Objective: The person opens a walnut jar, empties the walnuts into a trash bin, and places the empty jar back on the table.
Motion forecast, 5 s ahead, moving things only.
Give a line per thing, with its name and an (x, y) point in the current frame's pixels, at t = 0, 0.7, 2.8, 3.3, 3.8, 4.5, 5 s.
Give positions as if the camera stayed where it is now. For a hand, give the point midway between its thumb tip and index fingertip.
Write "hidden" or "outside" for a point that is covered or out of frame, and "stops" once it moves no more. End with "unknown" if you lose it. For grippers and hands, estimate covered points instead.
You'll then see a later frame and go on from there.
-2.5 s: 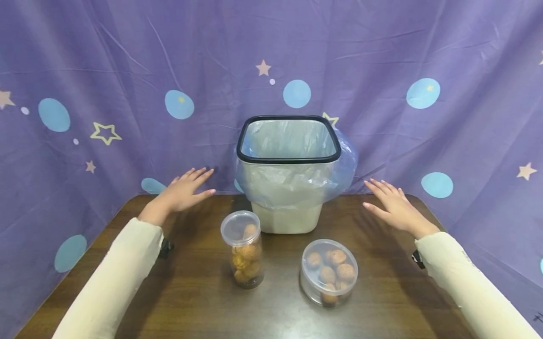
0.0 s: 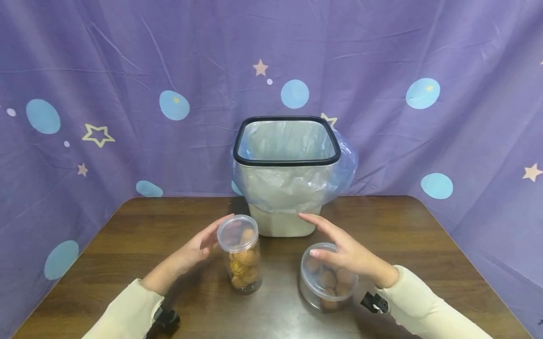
tall clear jar of walnuts: (243, 262) (243, 262) (245, 263) (243, 264) (244, 257) (250, 249) (254, 247)
clear plastic screw lid: (238, 232) (238, 232) (246, 232) (254, 231) (263, 228) (279, 226) (287, 224)
right hand: (300, 233) (266, 234) (238, 226) (245, 225) (254, 223) (269, 222) (277, 221)

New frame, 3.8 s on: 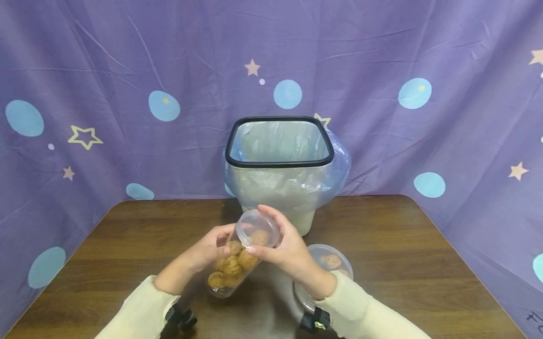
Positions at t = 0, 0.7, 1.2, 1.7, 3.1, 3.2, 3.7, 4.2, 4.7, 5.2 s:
tall clear jar of walnuts: (238, 261) (244, 253) (248, 251) (253, 246) (257, 245) (257, 245) (256, 248) (256, 251) (253, 248) (255, 245)
clear plastic screw lid: (257, 231) (273, 228) (281, 226) (289, 223) (298, 223) (298, 223) (298, 225) (299, 225) (295, 223) (295, 222)
left hand: (236, 239) (249, 235) (255, 233) (258, 233) (255, 239) (255, 239) (255, 242) (256, 244) (253, 239) (254, 238)
right hand: (247, 227) (262, 224) (271, 223) (279, 221) (288, 221) (287, 221) (288, 224) (289, 223) (292, 222) (292, 227)

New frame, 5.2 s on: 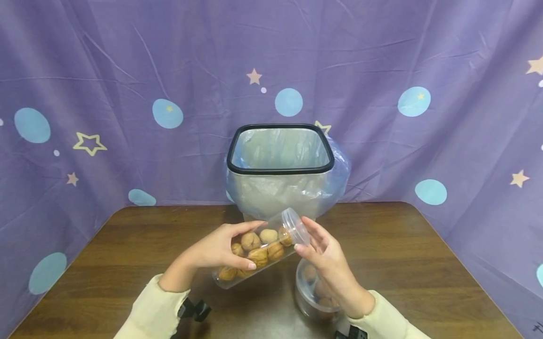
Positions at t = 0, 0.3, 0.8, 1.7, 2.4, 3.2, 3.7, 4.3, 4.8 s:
tall clear jar of walnuts: (256, 250) (256, 251) (257, 258) (255, 262) (249, 254) (252, 255) (254, 258) (254, 261) (254, 266)
left hand: (255, 244) (255, 244) (256, 249) (254, 253) (248, 245) (251, 248) (254, 250) (255, 254) (254, 257)

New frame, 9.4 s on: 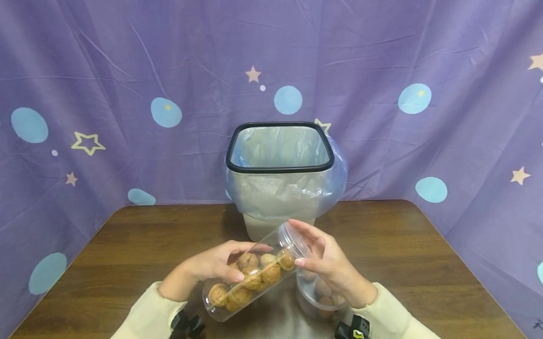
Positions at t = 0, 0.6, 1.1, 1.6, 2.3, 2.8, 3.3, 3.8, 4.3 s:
tall clear jar of walnuts: (250, 274) (252, 272) (249, 265) (248, 263) (248, 270) (249, 272) (249, 274) (248, 274) (249, 269)

